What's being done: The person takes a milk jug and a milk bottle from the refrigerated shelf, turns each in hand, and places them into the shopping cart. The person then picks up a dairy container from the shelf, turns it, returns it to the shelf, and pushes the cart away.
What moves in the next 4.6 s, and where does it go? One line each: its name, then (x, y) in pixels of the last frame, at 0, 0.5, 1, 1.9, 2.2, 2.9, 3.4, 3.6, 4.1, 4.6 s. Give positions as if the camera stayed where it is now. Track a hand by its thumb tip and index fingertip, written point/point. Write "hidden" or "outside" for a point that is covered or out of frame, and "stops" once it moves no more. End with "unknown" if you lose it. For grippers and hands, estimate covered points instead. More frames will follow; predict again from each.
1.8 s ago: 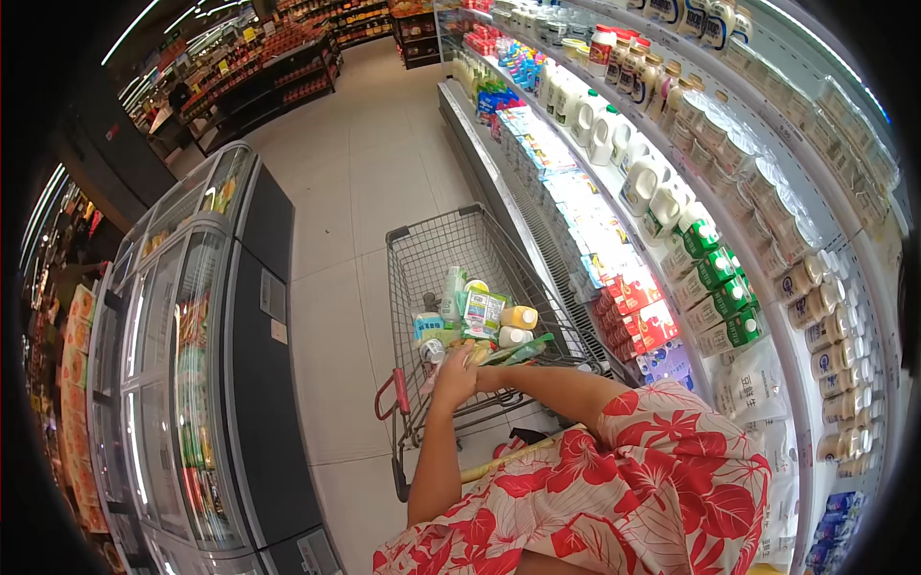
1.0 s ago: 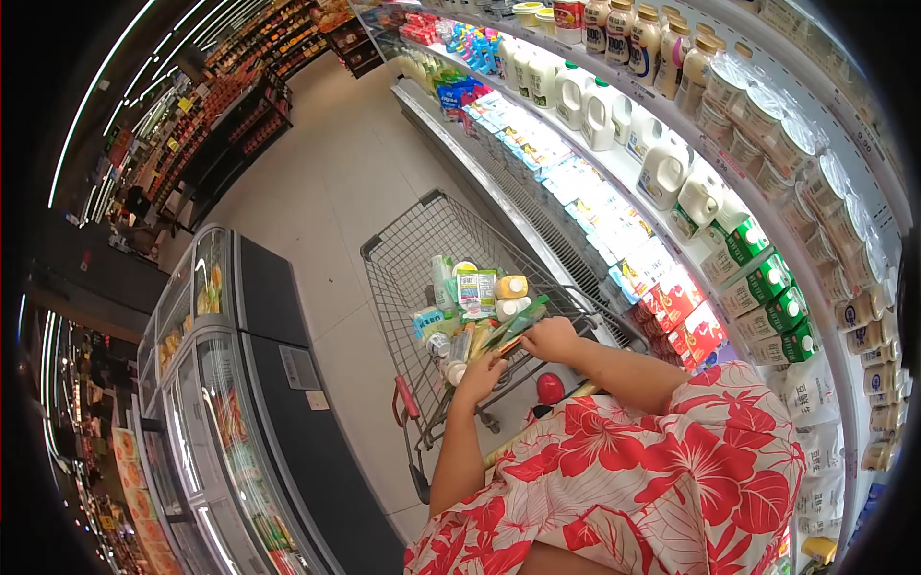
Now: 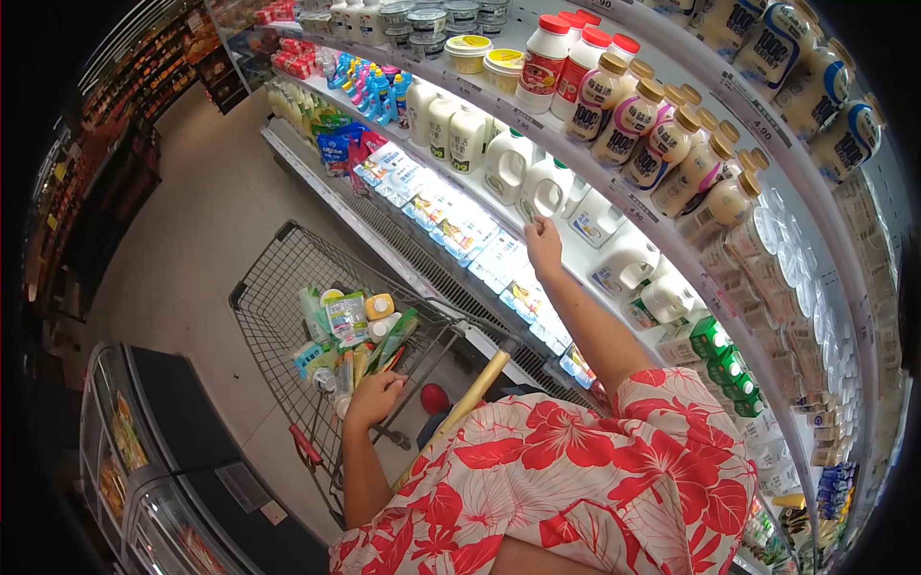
white milk jug with green cap: (545, 188) (539, 195) (515, 222) (361, 294) (374, 282) (364, 305) (375, 294) (393, 284) (408, 300) (402, 312)
left hand: (402, 382)/(404, 379) (531, 202)/(518, 180) (518, 244)/(504, 204) (302, 361)/(329, 317) (315, 337)/(339, 306) (301, 353)/(333, 304) (320, 347)/(352, 301) (333, 341)/(353, 291) (343, 337)/(360, 299) (341, 326)/(362, 316)
right hand: (529, 227)/(536, 218) (549, 198)/(556, 192) (542, 224)/(544, 215) (370, 294)/(363, 284) (386, 281)/(381, 276) (344, 304)/(341, 258) (364, 354)/(362, 272) (375, 309)/(377, 285) (389, 286)/(362, 297) (401, 296)/(380, 310)

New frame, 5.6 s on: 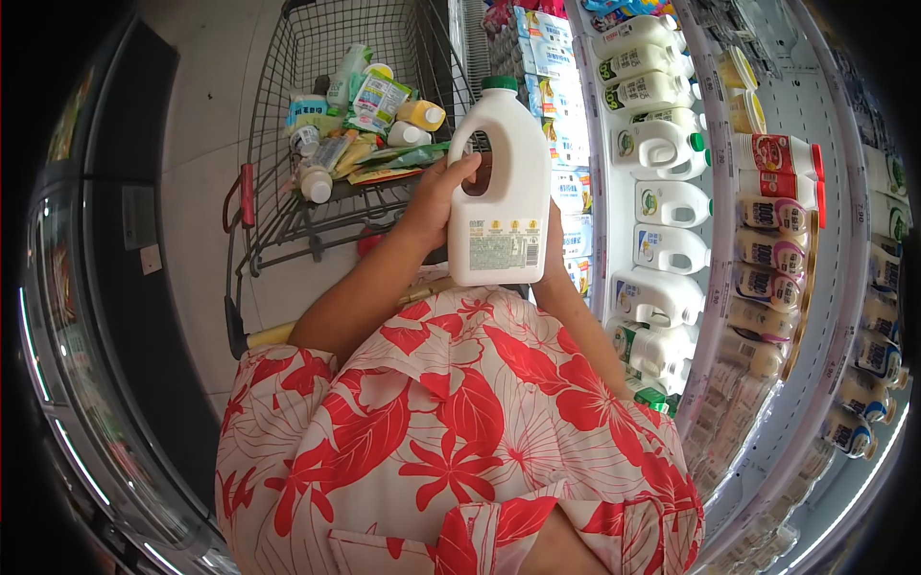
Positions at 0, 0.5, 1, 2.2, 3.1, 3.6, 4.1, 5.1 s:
white milk jug with green cap: (499, 187) (499, 189) (500, 187) (469, 167) (465, 173) (465, 172) (469, 176) (482, 198)
left hand: (473, 157)/(470, 174) (472, 158)/(493, 160) (478, 161)/(493, 158) (441, 157)/(464, 126) (396, 145)/(462, 136) (400, 141)/(464, 133) (420, 146)/(462, 138) (474, 172)/(490, 157)
right hand: (545, 191)/(507, 181) (546, 191)/(508, 180) (545, 191)/(506, 185) (506, 216)/(500, 195) (509, 223)/(506, 199) (505, 219)/(503, 198) (505, 219)/(493, 186) (503, 209)/(489, 186)

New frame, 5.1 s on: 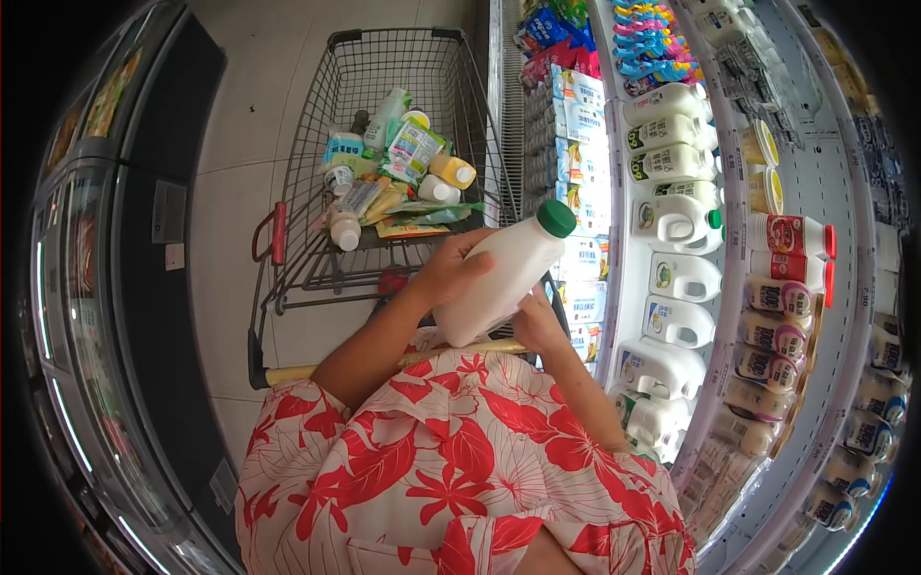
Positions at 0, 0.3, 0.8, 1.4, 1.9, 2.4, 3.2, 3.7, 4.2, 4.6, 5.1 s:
white milk jug with green cap: (499, 277) (491, 274) (490, 272) (504, 272) (487, 205) (414, 196) (369, 174) (363, 165) stops
wire shopping cart: (396, 187) (396, 187) (396, 187) (396, 187) (396, 187) (396, 187) (396, 187) (396, 187) (428, 155) (440, 168) (453, 188)
left hand: (494, 260)/(511, 240) (495, 255)/(511, 247) (492, 251)/(509, 249) (498, 254)/(518, 250) (461, 234)/(458, 172) (387, 210)/(389, 175) (357, 170)/(371, 148) (405, 156)/(418, 140) (550, 332)/(570, 319) (557, 334)/(564, 327) (562, 345)/(567, 334)
right hand: (518, 289)/(509, 260) (514, 290)/(511, 257) (515, 289)/(508, 260) (518, 277)/(509, 262) (483, 182)/(494, 181) (412, 180)/(405, 170) (377, 168)/(382, 152) (457, 207)/(449, 203) (582, 360)/(583, 352) (611, 407)/(610, 404) (666, 401)/(667, 396)

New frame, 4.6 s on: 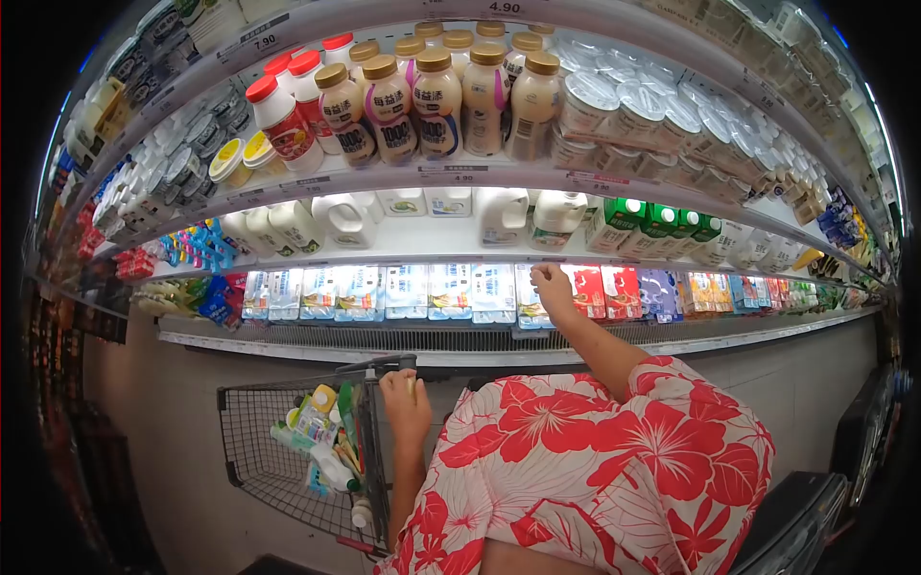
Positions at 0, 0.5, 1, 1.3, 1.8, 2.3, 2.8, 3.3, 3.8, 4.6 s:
wire shopping cart: (314, 448) (320, 452) (318, 447) (318, 447) (318, 447) (318, 447) (318, 447) (318, 447) (307, 461) (286, 447)
left hand: (419, 382)/(412, 376) (428, 379)/(418, 375) (444, 331)/(419, 318) (441, 271)/(428, 251) (477, 343)/(472, 338) (477, 346)/(471, 338) (479, 347)/(474, 340) (477, 358)/(471, 350) (462, 389)/(454, 373) (390, 368)/(385, 350)
right hand: (531, 274)/(530, 272) (502, 232)/(500, 226) (480, 150)/(484, 127) (496, 186)/(500, 160) (548, 269)/(548, 264) (514, 283)/(513, 277) (518, 294)/(516, 288) (502, 300)/(500, 296) (382, 396)/(381, 397) (319, 393)/(324, 386)

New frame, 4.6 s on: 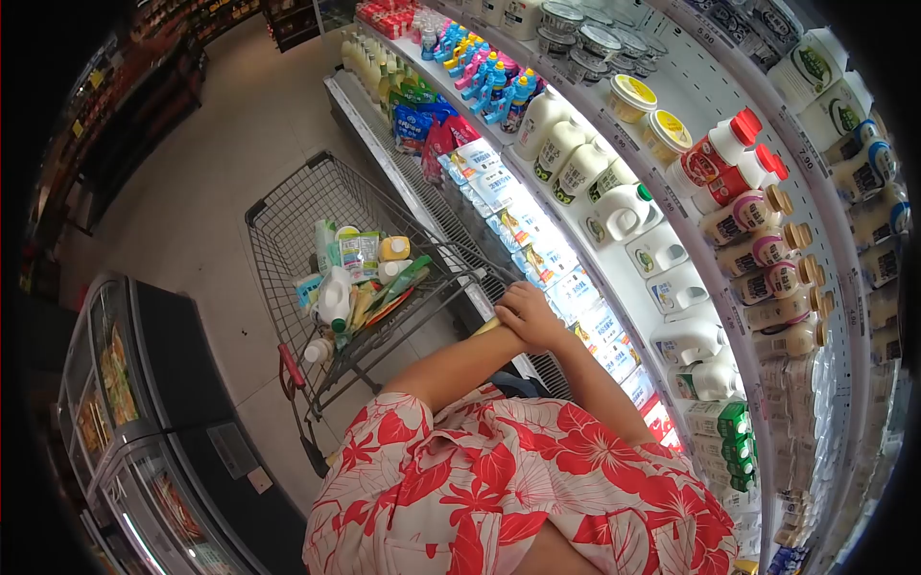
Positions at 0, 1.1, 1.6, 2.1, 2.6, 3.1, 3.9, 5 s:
milk bottle with white cap: (581, 170) (584, 165) (584, 176) (434, 215) (344, 248) (355, 241) (373, 238) (385, 243)
wire shopping cart: (367, 287) (341, 270) stops
left hand: (556, 355)/(558, 336) (573, 180)/(568, 156) (561, 199)/(559, 167) (444, 254)/(409, 205) (312, 263)/(339, 242) (317, 257)/(355, 232) (339, 256)/(342, 220) (330, 252)/(372, 228)
right hand: (500, 312)/(504, 310) (567, 170)/(598, 165) (559, 180)/(599, 168) (425, 219)/(443, 180) (382, 299)/(379, 265) (384, 298)/(390, 240) (426, 257)/(390, 274) (420, 257)/(393, 285)

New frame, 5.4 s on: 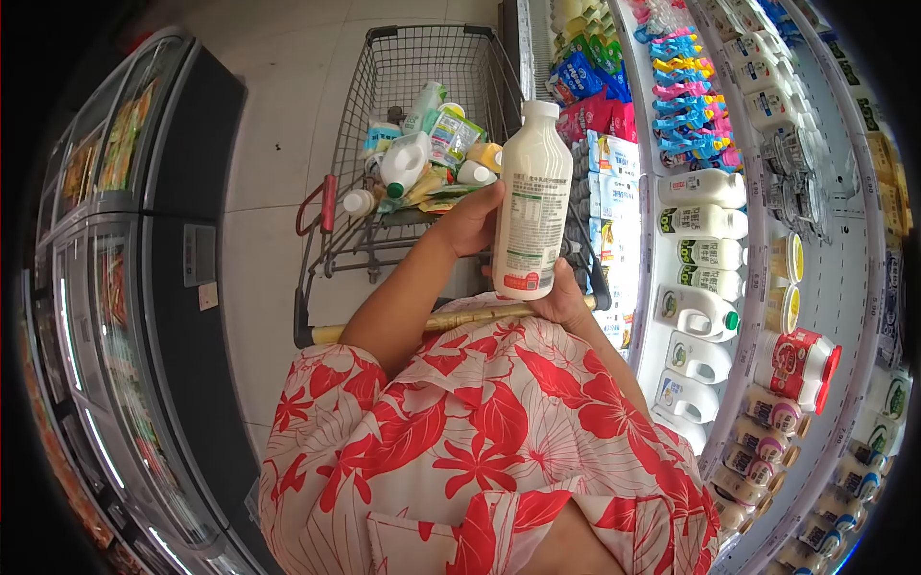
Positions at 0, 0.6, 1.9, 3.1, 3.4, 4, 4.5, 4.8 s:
right hand: (568, 255)/(508, 241) (569, 247)/(509, 239) (565, 252)/(507, 240) (549, 234)/(510, 229) stops

